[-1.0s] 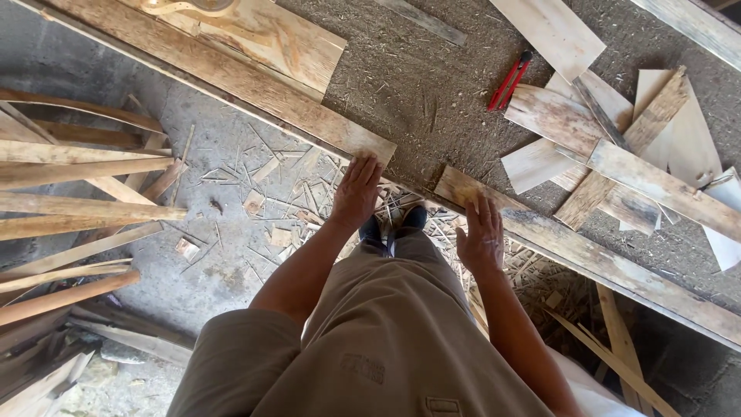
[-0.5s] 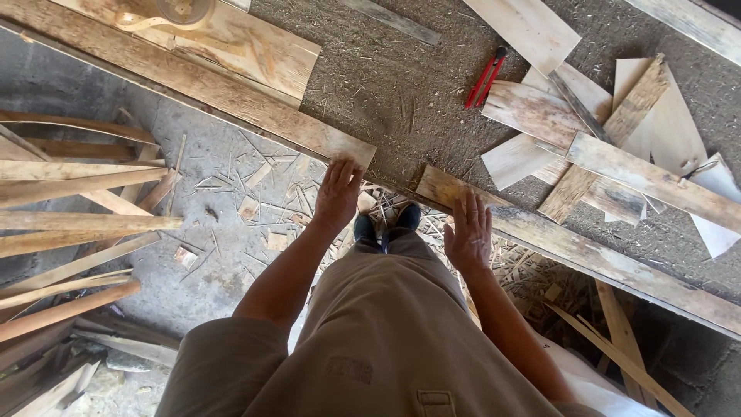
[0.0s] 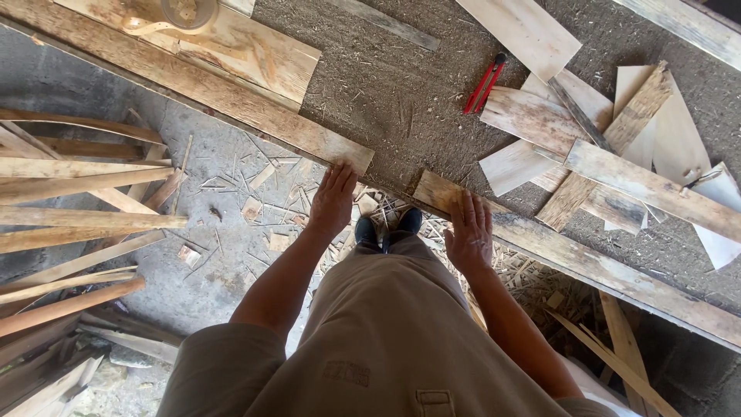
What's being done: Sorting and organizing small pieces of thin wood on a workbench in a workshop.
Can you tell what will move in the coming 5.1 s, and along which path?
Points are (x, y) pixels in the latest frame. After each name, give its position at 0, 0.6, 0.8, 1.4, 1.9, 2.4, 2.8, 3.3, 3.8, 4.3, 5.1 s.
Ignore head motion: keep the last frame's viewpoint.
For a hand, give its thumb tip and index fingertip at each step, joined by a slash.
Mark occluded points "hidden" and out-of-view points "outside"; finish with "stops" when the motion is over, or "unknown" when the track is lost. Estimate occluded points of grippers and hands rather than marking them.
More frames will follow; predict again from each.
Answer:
brown mottled veneer strip: (609, 139) (609, 139) (609, 139) (609, 139) (609, 139) (620, 132) (638, 127) (670, 146) (659, 167) (482, 183) (478, 133)
long pale veneer plank: (658, 191) (658, 191) (658, 191) (696, 208) (715, 173) outside stops
narrow dark gray strip: (581, 115) (581, 115) (581, 115) (581, 115) (584, 147) (655, 139) stops
left hand: (351, 194)/(354, 171) (353, 181)/(351, 180) (363, 180)/(349, 174) (365, 174)/(349, 164) (367, 172)/(350, 165) (366, 175)/(350, 166) (363, 173)/(349, 165) (345, 174)/(348, 161) (320, 168)/(326, 142) (313, 155)/(313, 141) (300, 148)/(314, 133)
right hand: (446, 228)/(455, 199) (453, 222)/(462, 200) (474, 208)/(483, 189) (567, 196)/(582, 179) (611, 178)/(640, 165) (551, 192)/(613, 180) (582, 176)/(611, 177) (664, 174)/(637, 154) (706, 200)/(652, 170) (554, 237)/(497, 210) (405, 200)/(450, 182)

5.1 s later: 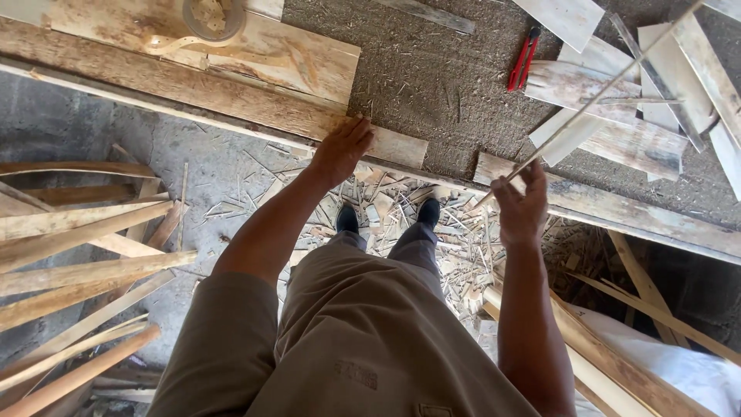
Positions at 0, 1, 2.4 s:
brown mottled veneer strip: (591, 102) (423, 150) (459, 69)
left hand: (357, 149)/(371, 132) (410, 163)/(422, 134) (467, 116)/(450, 96)
right hand: (495, 183)/(532, 158) (465, 171)/(471, 134) (436, 181)/(443, 176)

